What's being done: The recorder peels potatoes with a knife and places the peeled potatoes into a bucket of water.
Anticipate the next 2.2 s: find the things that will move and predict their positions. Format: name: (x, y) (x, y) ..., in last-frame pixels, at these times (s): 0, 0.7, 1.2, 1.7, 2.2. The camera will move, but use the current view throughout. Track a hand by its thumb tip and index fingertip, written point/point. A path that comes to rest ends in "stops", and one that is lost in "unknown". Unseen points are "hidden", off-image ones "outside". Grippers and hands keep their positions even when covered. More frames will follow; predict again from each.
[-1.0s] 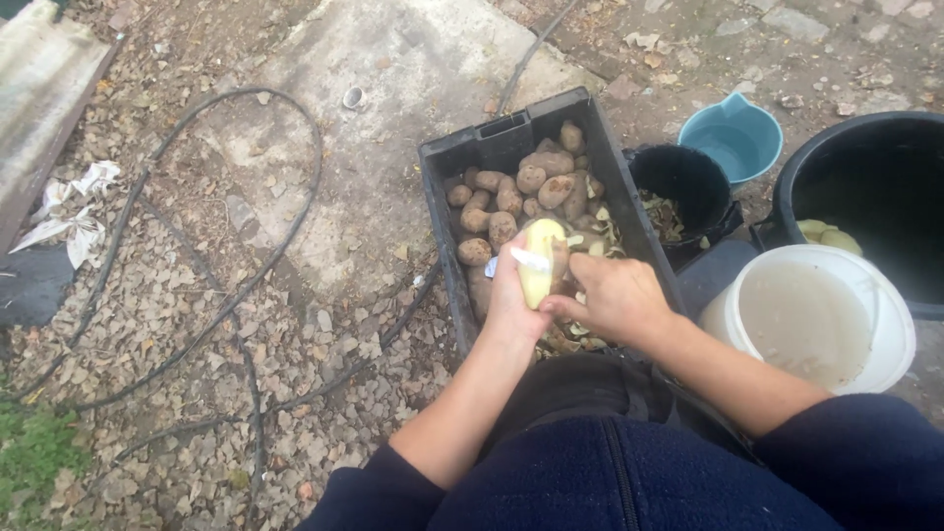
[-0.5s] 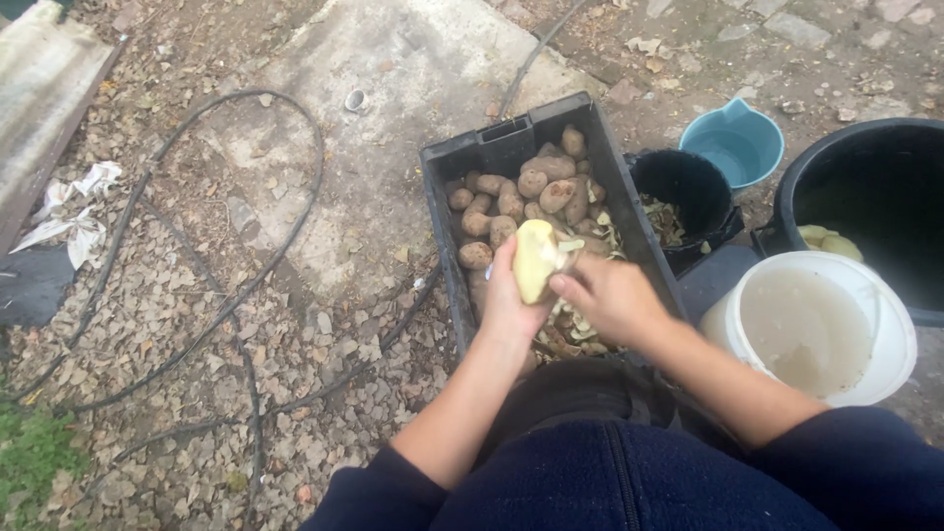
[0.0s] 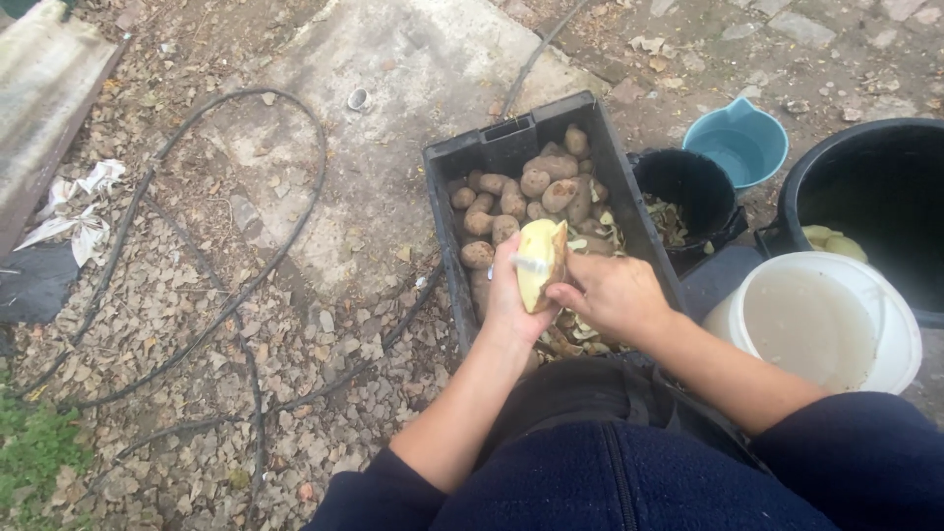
partly peeled potato: (541, 263) (531, 259) (469, 230) (537, 293) (547, 292)
paring knife: (537, 267) (531, 276) (625, 162) (575, 252) (560, 246)
left hand: (513, 233)/(542, 235) (497, 229)/(516, 229) (442, 203)/(461, 205) (518, 253)/(541, 253) (529, 255)/(547, 251)
right hand: (550, 290)/(586, 284) (545, 288)/(579, 304) (604, 161)/(584, 155) (587, 275)/(599, 268) (559, 307)/(606, 294)

